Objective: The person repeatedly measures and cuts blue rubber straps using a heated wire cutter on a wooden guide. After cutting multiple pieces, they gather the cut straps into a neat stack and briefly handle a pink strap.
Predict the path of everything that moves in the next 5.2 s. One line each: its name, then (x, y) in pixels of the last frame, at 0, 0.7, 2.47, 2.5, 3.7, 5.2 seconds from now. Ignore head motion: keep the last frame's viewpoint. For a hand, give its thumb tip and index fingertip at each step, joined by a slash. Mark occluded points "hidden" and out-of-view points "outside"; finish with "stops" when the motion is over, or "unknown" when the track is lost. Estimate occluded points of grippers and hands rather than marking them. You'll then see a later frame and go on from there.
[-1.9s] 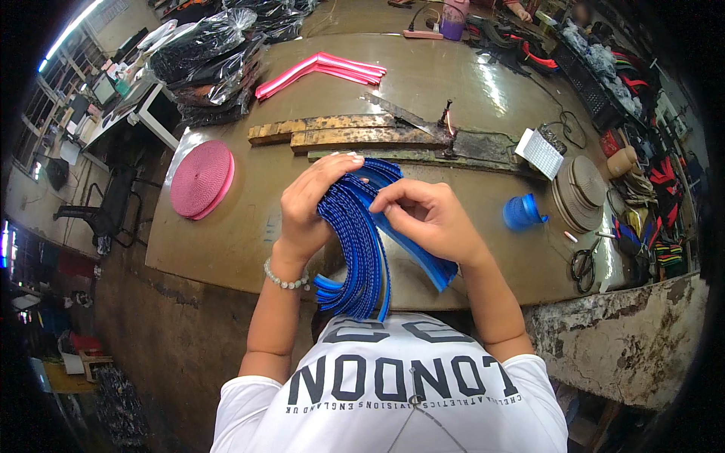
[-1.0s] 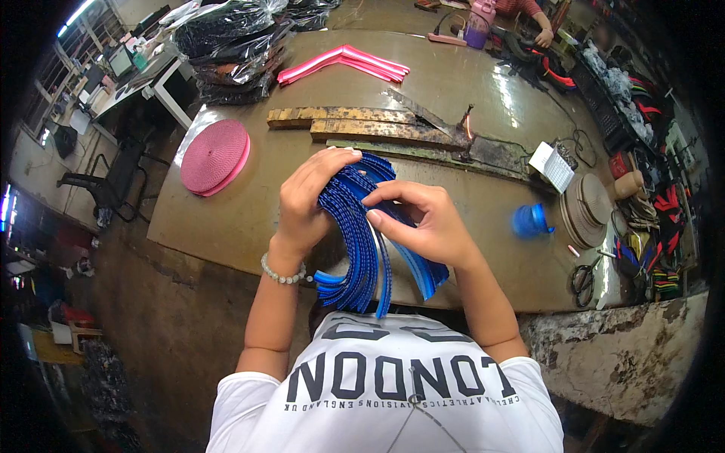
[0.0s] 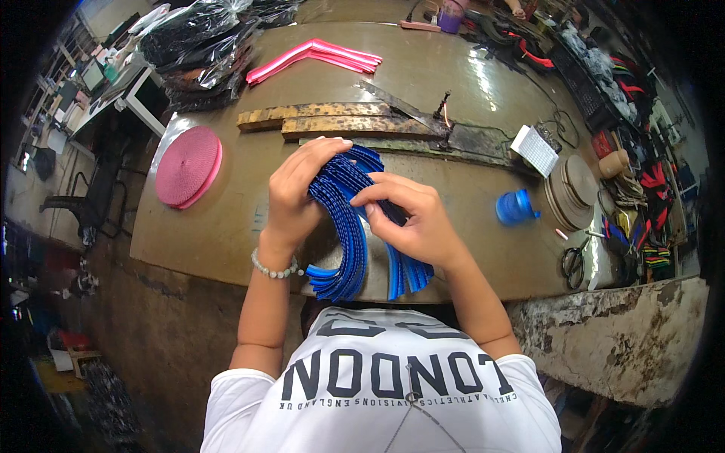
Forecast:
bundle of blue straps: (342, 183) (324, 186) (284, 160) (282, 163) (355, 195) (355, 202)
small white marking crayon: (561, 234) (561, 234) (561, 234) (561, 234) (455, 194) hidden
left hand: (345, 173)/(346, 142) (327, 176)/(325, 144) (282, 173)/(283, 139) (272, 170)/(269, 137) (317, 213)/(334, 185) (345, 213)/(353, 189)
right hand: (365, 214)/(363, 201) (346, 219)/(347, 205) (335, 227)/(354, 168) (343, 228)/(356, 179) (452, 209)/(458, 202) (416, 239)/(423, 228)

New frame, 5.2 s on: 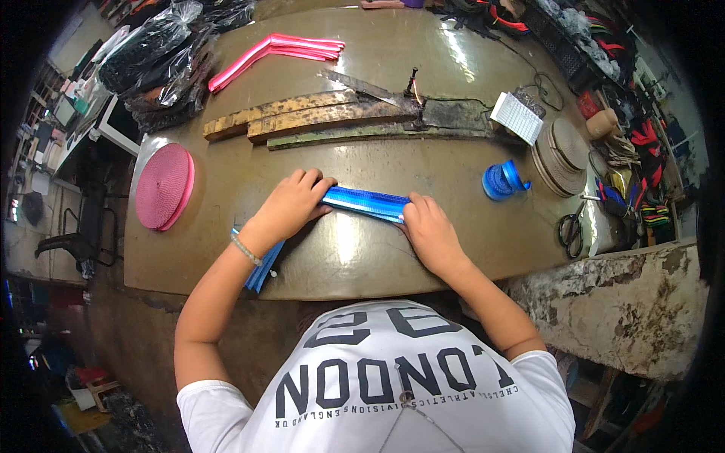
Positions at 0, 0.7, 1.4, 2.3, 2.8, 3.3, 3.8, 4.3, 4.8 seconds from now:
bundle of blue straps: (331, 197) (311, 192) stops
small white marking crayon: hidden (388, 195) (380, 181) (377, 195) (370, 212) (362, 209) (326, 220) (321, 218) (331, 217)
thin pink wrapper strip: hidden hidden hidden (378, 206) (371, 207) (365, 218) (355, 228) (365, 230) (388, 236)
left hand: (325, 209)/(328, 184) (383, 218)/(383, 195) (369, 206)/(366, 189) (368, 210)/(368, 194) (354, 190)/(366, 201) (339, 193)/(350, 209) (313, 201)/(323, 217) (314, 205)/(314, 216) (329, 203)/(327, 213)
right hand: (401, 226)/(407, 213) (398, 196)/(369, 176) (382, 197)/(373, 184) (379, 205)/(382, 207) (375, 213)/(381, 209) (375, 226)/(379, 217) (381, 242)/(384, 233) (406, 241)/(408, 235) (431, 251)/(431, 246)

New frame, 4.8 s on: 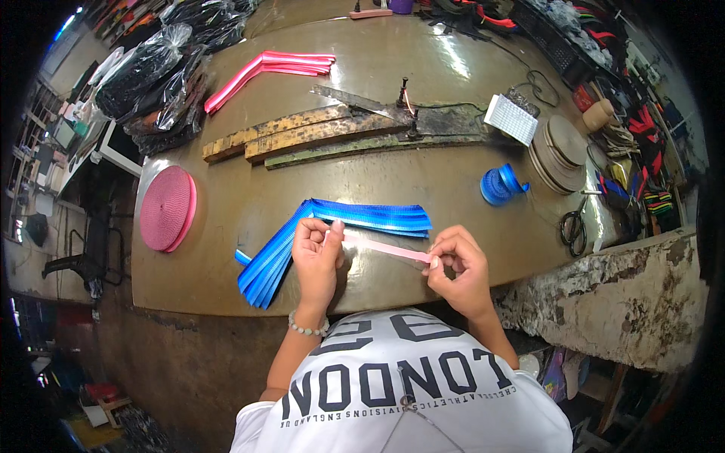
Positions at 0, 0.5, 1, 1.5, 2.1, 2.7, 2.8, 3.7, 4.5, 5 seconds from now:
small white marking crayon: (327, 237) (337, 240) (348, 242) (358, 245) (420, 242) (422, 218) (421, 219) (417, 224) (416, 222) (409, 221)
thin pink wrapper strip: (387, 249) (400, 258) (447, 266) hidden hidden hidden hidden hidden hidden hidden
left hand: (328, 220)/(327, 230) (325, 223)/(339, 242) (320, 214)/(334, 238) (349, 227)/(366, 228) (405, 244)/(403, 222) (406, 233)/(398, 211) stops
right hand: (431, 261)/(430, 256) (457, 278)/(459, 274) (480, 280)/(482, 278) (508, 282)/(513, 289) (430, 247)/(427, 227) (419, 219)/(423, 213) (418, 220)/(421, 213) (417, 226)/(417, 218) (417, 224)/(416, 217) (413, 222)/(412, 215)

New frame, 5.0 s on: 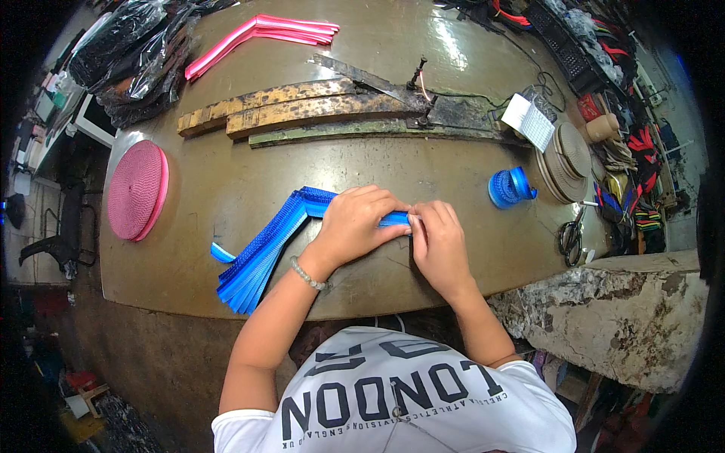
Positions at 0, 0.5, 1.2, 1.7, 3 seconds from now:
bundle of blue straps: (304, 200) (304, 200) (304, 200) (300, 199) (245, 106)
small white marking crayon: (413, 220) (445, 205) (486, 185) (344, 186) (285, 69)
right hand: (418, 221)/(417, 214) (429, 228)/(428, 224) (477, 181)/(475, 181) (346, 219)/(361, 182) (259, 116)/(298, 88)

